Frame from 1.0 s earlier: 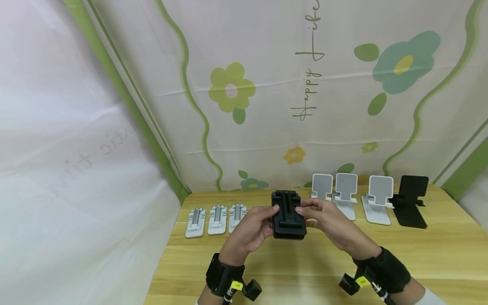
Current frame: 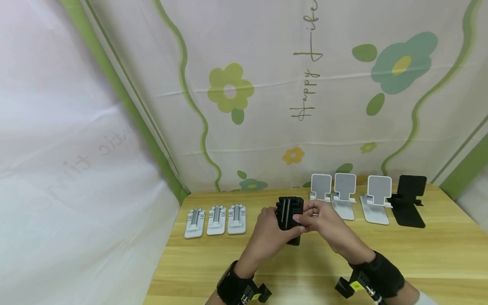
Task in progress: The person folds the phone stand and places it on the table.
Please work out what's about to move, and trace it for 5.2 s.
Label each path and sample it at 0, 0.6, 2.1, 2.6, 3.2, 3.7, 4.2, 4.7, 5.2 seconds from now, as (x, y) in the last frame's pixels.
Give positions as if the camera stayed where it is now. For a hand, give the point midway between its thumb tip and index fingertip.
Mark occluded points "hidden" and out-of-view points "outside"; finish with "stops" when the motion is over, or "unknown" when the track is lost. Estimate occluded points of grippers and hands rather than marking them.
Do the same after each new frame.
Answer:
black folding phone stand: (290, 217) (270, 211) (257, 212) (251, 214) (257, 216) stops
white folding phone stand: (320, 193) (320, 193) (318, 196) (317, 198) (304, 217) (303, 219) (304, 219) (303, 221) (297, 219)
left hand: (297, 220) (268, 214) (266, 218) (272, 215) (295, 217) (295, 218) (295, 219) (297, 221) (291, 218)
right hand: (300, 216) (306, 213) (318, 178) (320, 181) (306, 191) (302, 190) (300, 206) (297, 201) (299, 197)

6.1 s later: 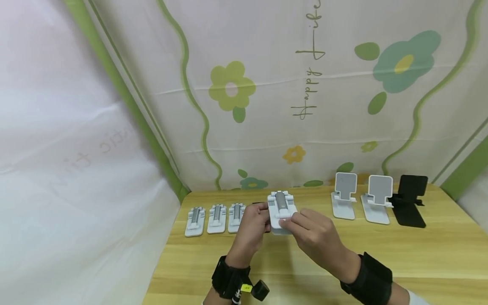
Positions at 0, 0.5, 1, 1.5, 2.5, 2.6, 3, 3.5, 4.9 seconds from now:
white folding phone stand: (282, 212) (286, 215) (289, 215) (289, 218) (282, 215) (275, 218) (227, 237) (191, 250) (191, 252)
left hand: (277, 208) (278, 208) (279, 208) (285, 212) (288, 226) (275, 229) (227, 247) (188, 261) (190, 241)
right hand: (284, 225) (296, 205) (296, 211) (296, 214) (293, 218) (294, 216) (308, 215) (319, 210) (344, 179)

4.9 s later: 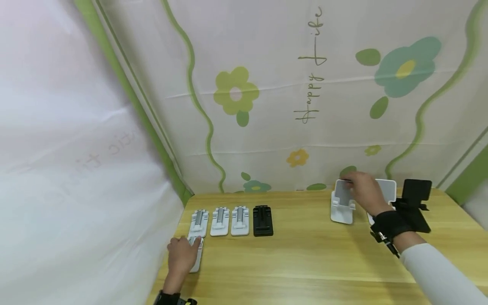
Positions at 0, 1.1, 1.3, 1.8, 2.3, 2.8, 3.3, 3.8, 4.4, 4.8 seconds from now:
white folding phone stand: (342, 202) (295, 219) (295, 212) (296, 210) (298, 209) (291, 214) (279, 205) (278, 205) (283, 208) (284, 209)
left hand: (194, 243) (286, 222) (288, 218) (291, 215) (292, 215) (286, 215) (273, 204) (273, 204) (273, 204) (277, 204)
right hand: (346, 182) (295, 193) (293, 194) (295, 195) (297, 189) (297, 194) (282, 220) (282, 213) (290, 204) (291, 205)

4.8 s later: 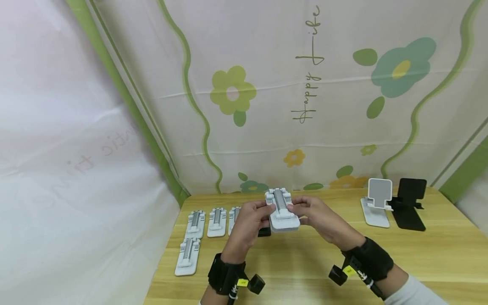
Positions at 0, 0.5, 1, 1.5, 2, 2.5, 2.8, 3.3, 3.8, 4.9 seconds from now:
white folding phone stand: (282, 209) (284, 211) (279, 210) (233, 243) (212, 253) (213, 251) (216, 246) (211, 255) stops
white folding phone stand: (377, 202) (377, 202) (377, 202) (377, 202) (372, 205) (370, 204) (362, 201) (309, 213) (302, 213) (301, 212)
left hand: (275, 204) (278, 206) (289, 220) (233, 253) (214, 267) (211, 258) (219, 240) (281, 222) (295, 225) (292, 220)
right hand: (289, 205) (291, 210) (285, 214) (337, 185) (374, 182) (374, 184) (360, 182) (307, 187) (298, 187) (298, 188)

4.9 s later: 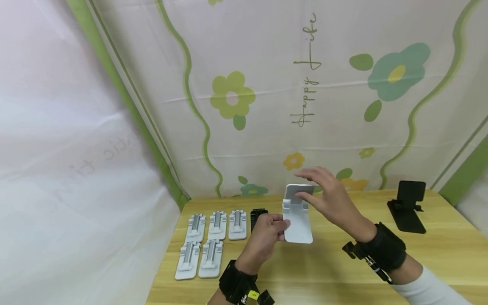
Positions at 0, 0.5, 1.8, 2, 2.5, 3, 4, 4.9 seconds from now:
white folding phone stand: (297, 214) (291, 217) (283, 208) (284, 209) (285, 211) (285, 213) (258, 231) (236, 251)
black folding phone stand: (408, 207) (408, 207) (408, 207) (408, 207) (408, 207) (408, 207) (408, 207) (398, 210)
left hand: (291, 223) (285, 219) (277, 208) (275, 209) (279, 212) (281, 212) (259, 242) (240, 268)
right hand: (297, 191) (295, 202) (292, 204) (292, 206) (293, 210) (294, 212) (311, 200) (399, 187)

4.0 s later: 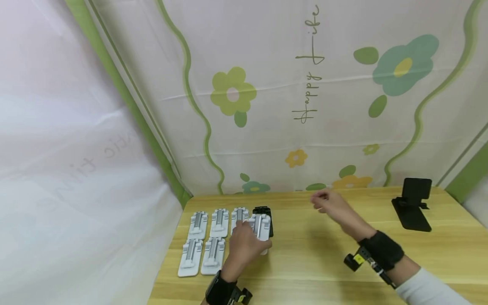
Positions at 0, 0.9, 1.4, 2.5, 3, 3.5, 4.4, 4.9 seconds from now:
white folding phone stand: (259, 230) (235, 250) (235, 250) (232, 262) stops
black folding phone stand: (413, 204) (404, 209) hidden (301, 220) (296, 212) (302, 214) (277, 207) (275, 208)
left hand: (261, 240) (242, 266) (239, 264) (296, 225) (291, 220) (294, 221) (274, 206) (270, 207)
right hand: (314, 199) (404, 184) unknown

